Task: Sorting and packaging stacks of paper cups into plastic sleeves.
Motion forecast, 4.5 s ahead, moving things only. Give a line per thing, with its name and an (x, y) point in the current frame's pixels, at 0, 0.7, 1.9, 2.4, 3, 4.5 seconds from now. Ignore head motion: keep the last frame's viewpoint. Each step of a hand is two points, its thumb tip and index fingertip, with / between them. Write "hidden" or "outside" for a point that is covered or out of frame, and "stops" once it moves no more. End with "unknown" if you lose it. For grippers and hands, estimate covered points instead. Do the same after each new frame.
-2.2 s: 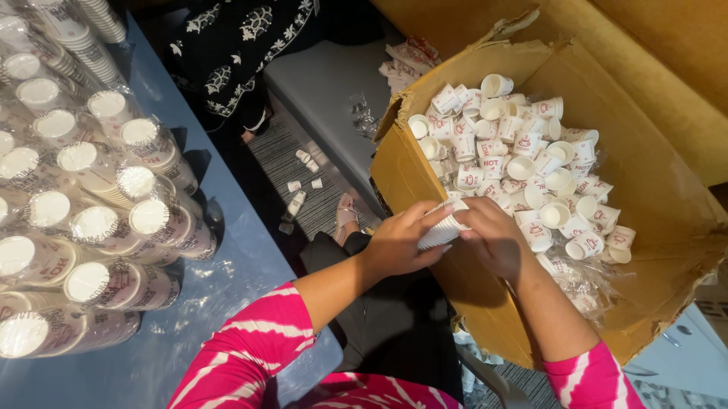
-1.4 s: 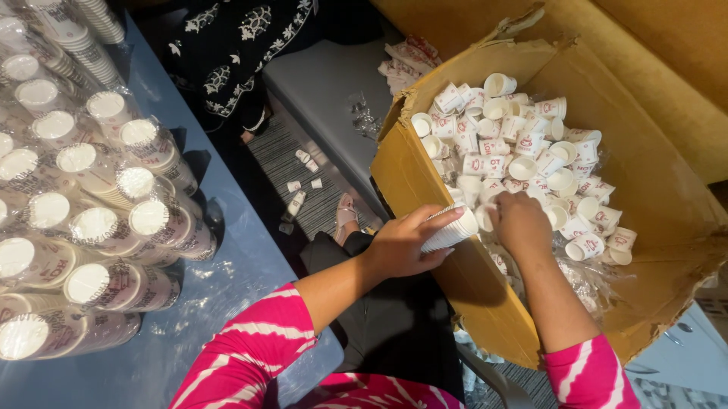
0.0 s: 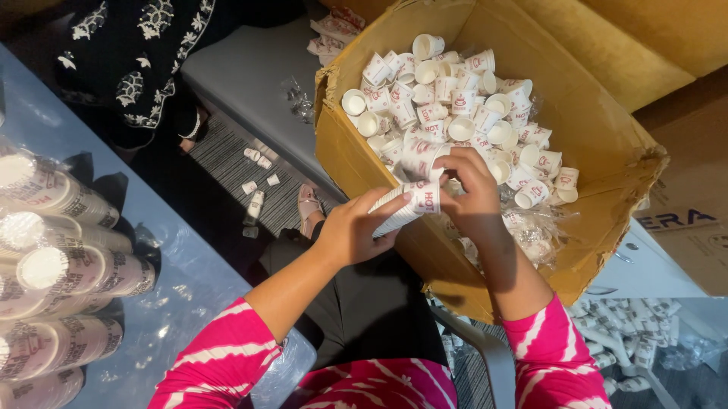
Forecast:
stack of white paper cups: (392, 211) (388, 202) (386, 186) outside (662, 223) (254, 247)
clear plastic sleeve: (530, 235) (530, 235) (530, 235) (540, 237) (524, 219) (154, 350)
left hand: (392, 230)/(409, 196) (393, 227)/(390, 180) (360, 183)/(366, 145) (519, 246)/(520, 233) (493, 189)/(507, 161) (195, 325)/(136, 302)
right hand: (428, 189)/(434, 166) (431, 186)/(422, 167) (377, 233)/(403, 138) (673, 203)/outside (636, 223)/outside (255, 277)/(257, 148)

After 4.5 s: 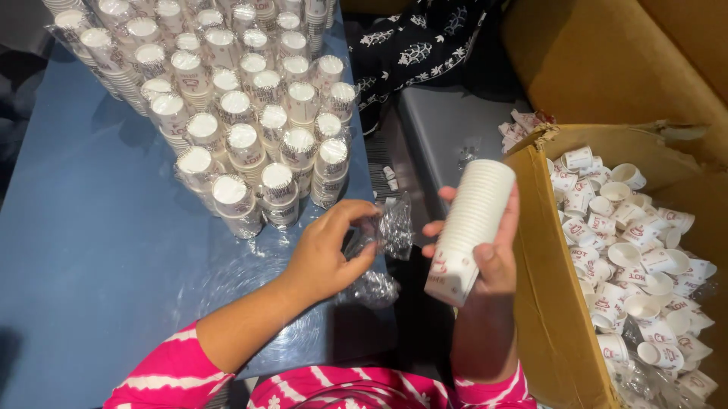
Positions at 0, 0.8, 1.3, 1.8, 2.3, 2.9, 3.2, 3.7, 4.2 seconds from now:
stack of white paper cups: (471, 231) (495, 226) (472, 247) (447, 246) (406, 238) (371, 240) (356, 231) (371, 228) (363, 240)
clear plastic sleeve: (382, 244) (366, 305) (344, 305) (334, 309) (349, 267) (368, 247) (357, 237) (371, 231) (366, 237)
left hand: (381, 252)/(377, 211) (390, 278)/(398, 230) (386, 287)/(393, 243) (384, 294)/(390, 246) (388, 282)/(391, 224) (377, 274)/(377, 202) (368, 248)/(367, 191) (377, 250)/(368, 198) (363, 235)/(366, 228)
right hand: (486, 247)/(508, 174) (442, 231)/(587, 249) (419, 262)/(562, 261) (398, 267)/(527, 248) (411, 269)/(462, 225) (400, 251)/(400, 245) (392, 237)/(396, 235) (400, 231)/(421, 212) (400, 235)/(426, 215)

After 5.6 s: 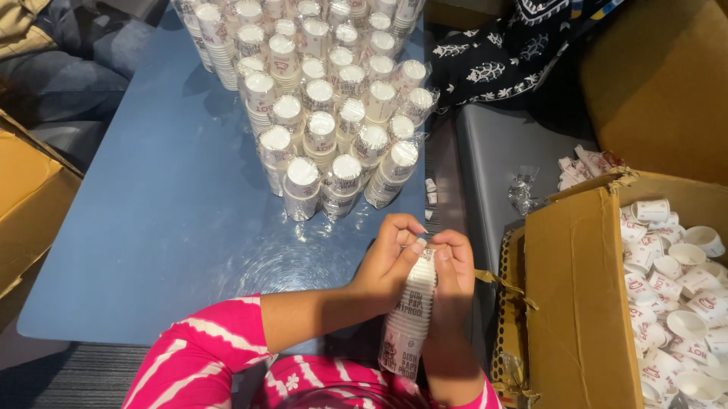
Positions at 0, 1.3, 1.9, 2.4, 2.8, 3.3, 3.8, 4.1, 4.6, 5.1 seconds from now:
stack of white paper cups: (409, 311) (225, 64) (272, 75) hidden hidden hidden hidden hidden hidden hidden
clear plastic sleeve: (409, 311) (225, 64) (272, 75) hidden hidden hidden hidden hidden hidden hidden
large cardboard box of loose cups: (637, 295) (637, 295) (637, 295) (637, 295) outside (688, 344) stops
stack of white paper cups: hidden hidden hidden hidden hidden (601, 300) (605, 326) (619, 333) (610, 320) (606, 316)
left hand: (422, 250)/(423, 233) (237, 72)/(192, 40) (314, 195)/(297, 182) (503, 333)/(521, 324) (577, 334)/(609, 296) (585, 313)/(608, 270) (604, 334)/(617, 309) (598, 345)/(634, 301) (592, 331)/(639, 309) (596, 330)/(623, 288)
right hand: (449, 249)/(444, 235) (408, 264)/(420, 239) (556, 238)/(568, 224) (635, 300)/(668, 281) (596, 301)/(610, 269) (599, 310)/(628, 292) (670, 378)/(676, 368) (647, 341)/(653, 323) (636, 333)/(645, 323) (639, 336)/(642, 330)

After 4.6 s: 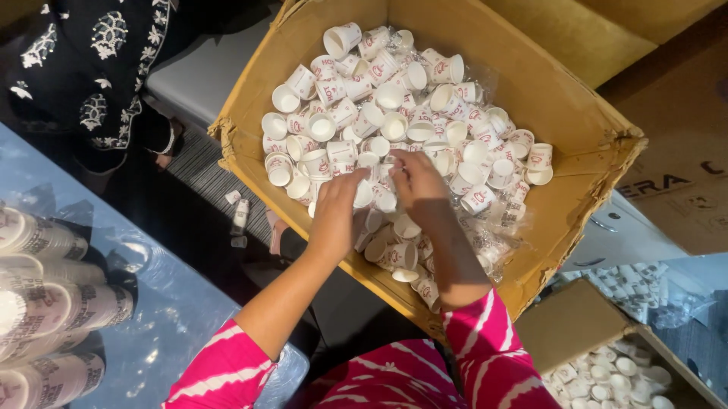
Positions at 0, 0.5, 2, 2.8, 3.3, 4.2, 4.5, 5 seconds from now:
stack of white paper cups: (362, 193) (359, 192) (354, 194) (348, 189) (340, 186) (336, 185) (343, 180) (335, 179)
left hand: (365, 211)/(364, 168) (367, 207)/(344, 161) (359, 211)/(350, 167) (353, 204)/(344, 167) (349, 201)/(330, 162) (345, 201)/(322, 157) (353, 203)/(334, 158) (338, 198)/(318, 156)
right hand: (389, 176)/(388, 160) (394, 174)/(395, 164) (374, 181)/(369, 175) (377, 188)/(361, 167) (376, 202)/(386, 176) (379, 182)/(379, 167) (366, 187)/(360, 171) (384, 183)/(383, 176)

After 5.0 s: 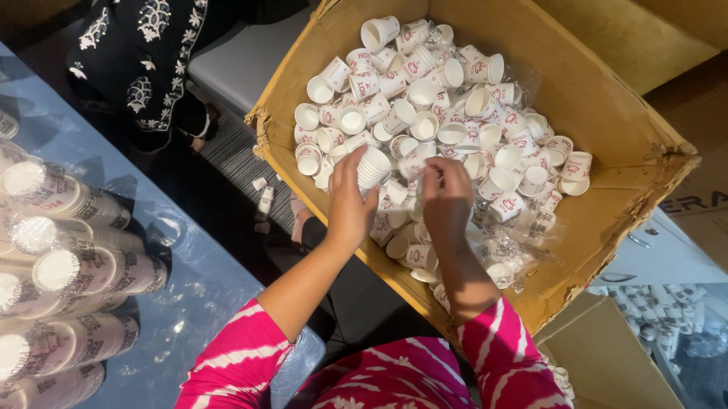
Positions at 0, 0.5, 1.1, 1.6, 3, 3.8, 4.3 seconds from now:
stack of white paper cups: (372, 169) (388, 178) (396, 188) (404, 209) (393, 194) (399, 181) (392, 180)
left hand: (373, 188)/(358, 146) (384, 201)/(389, 159) (395, 211)/(399, 161) (398, 232)/(421, 183) (398, 214)/(393, 159) (392, 202)/(389, 159) (396, 199)/(389, 156)
right hand: (419, 177)/(419, 170) (445, 183)/(457, 176) (448, 186)/(447, 164) (415, 205)/(408, 174) (412, 194)/(400, 183) (427, 176)/(435, 156) (415, 194)/(424, 165)

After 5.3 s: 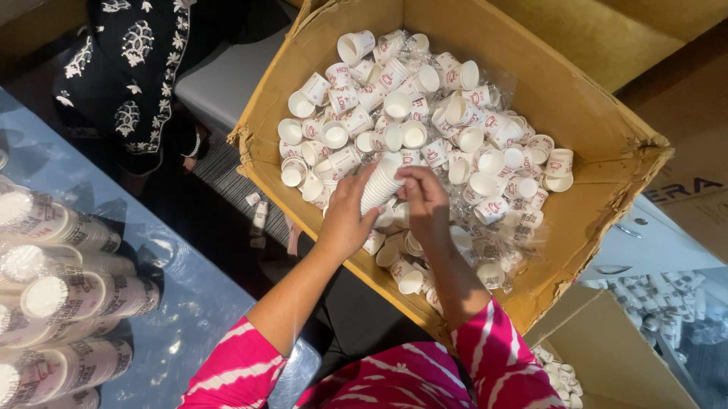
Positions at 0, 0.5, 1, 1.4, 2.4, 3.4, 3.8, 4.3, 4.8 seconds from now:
stack of white paper cups: (381, 185) (382, 188) (385, 190) (390, 190) (378, 182) (385, 183) (457, 159) (553, 172) (580, 161)
clear plastic sleeve: hidden hidden hidden hidden hidden (453, 209) (463, 205) (474, 201) (424, 186)
left hand: (380, 212)/(373, 162) (378, 212)/(369, 164) (382, 215)/(369, 173) (384, 216)/(375, 176) (381, 207)/(364, 170) (361, 187)/(357, 163) (397, 215)/(385, 180) (457, 203)/(464, 187) (403, 194)/(399, 175)
right hand: (407, 181)/(400, 171) (436, 158)/(439, 150) (408, 186)/(412, 158) (469, 170)/(472, 159) (454, 174)/(458, 161) (365, 219)/(419, 153) (428, 181)/(520, 150) (523, 175)/(615, 202) (544, 162)/(638, 189)

